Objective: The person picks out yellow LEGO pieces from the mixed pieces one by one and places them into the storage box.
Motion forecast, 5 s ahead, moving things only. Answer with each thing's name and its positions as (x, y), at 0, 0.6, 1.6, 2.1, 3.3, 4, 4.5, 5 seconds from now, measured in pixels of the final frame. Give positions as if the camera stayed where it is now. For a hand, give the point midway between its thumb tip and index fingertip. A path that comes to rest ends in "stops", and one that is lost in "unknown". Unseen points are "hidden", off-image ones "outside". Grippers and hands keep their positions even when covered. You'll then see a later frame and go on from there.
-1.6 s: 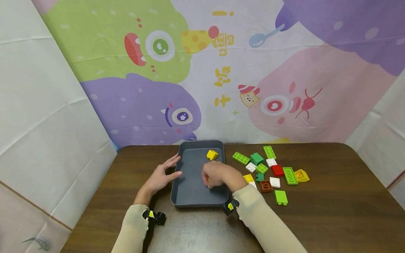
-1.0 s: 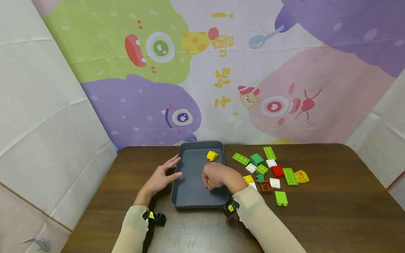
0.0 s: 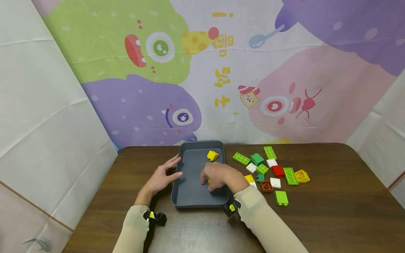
right hand: (204, 184) (204, 183) (204, 174) (204, 172) (214, 170) (223, 172) (229, 172) (237, 172)

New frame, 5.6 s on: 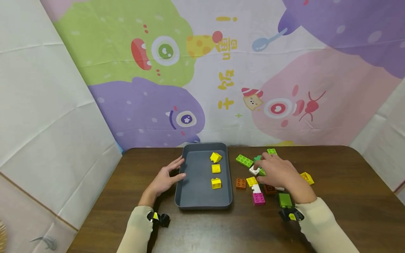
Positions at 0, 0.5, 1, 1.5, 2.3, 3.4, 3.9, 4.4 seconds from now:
right hand: (251, 173) (260, 172) (272, 170) (282, 168) (292, 172) (294, 176) stops

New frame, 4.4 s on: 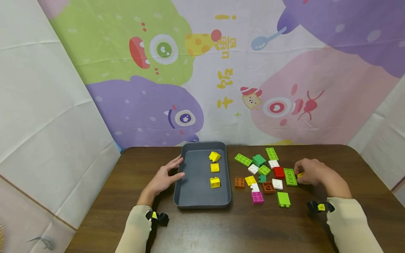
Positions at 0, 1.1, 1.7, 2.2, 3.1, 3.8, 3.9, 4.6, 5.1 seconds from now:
yellow sloped LEGO brick: (301, 175) (299, 169) (296, 159) (294, 154) (294, 152) (295, 150) (294, 150) (285, 151) (278, 149)
right hand: (291, 176) (289, 170) (283, 160) (282, 153) (282, 152) (283, 149) (282, 149) (273, 150) (267, 149)

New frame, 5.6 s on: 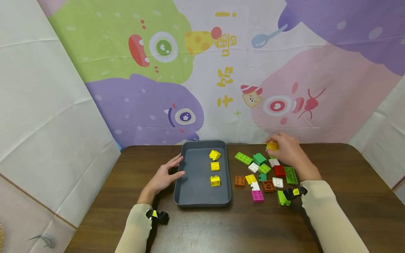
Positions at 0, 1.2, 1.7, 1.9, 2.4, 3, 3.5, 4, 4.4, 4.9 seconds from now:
yellow sloped LEGO brick: (272, 145) (252, 144) (241, 144) (236, 145) (228, 148) (216, 153) (208, 157) (203, 167) (201, 174) (201, 179)
right hand: (261, 147) (242, 145) (232, 146) (228, 146) (220, 150) (209, 154) (201, 158) (197, 169) (195, 176) (196, 182)

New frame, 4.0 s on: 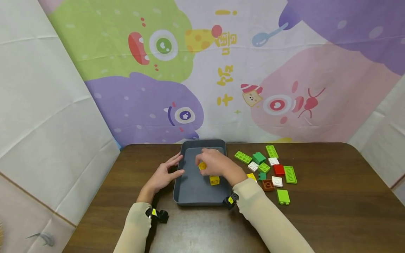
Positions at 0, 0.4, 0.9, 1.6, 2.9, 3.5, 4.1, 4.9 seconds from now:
yellow sloped LEGO brick: (202, 166) (200, 173) (200, 178) stops
right hand: (197, 167) (194, 175) (195, 180) (195, 181) (192, 173) (194, 170) (199, 171) (209, 172)

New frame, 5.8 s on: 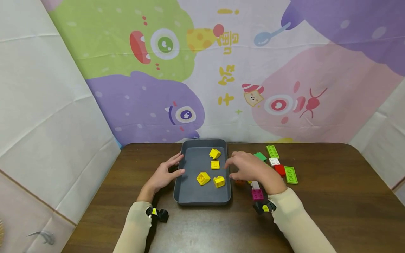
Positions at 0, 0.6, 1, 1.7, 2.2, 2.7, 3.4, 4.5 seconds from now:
small yellow LEGO brick: (249, 182) (249, 182) (249, 182) (249, 182) (249, 177) (249, 177) (249, 177) (248, 165)
right hand: (225, 172) (234, 172) (239, 170) (241, 174) (241, 178) (241, 179) (242, 179) (238, 168)

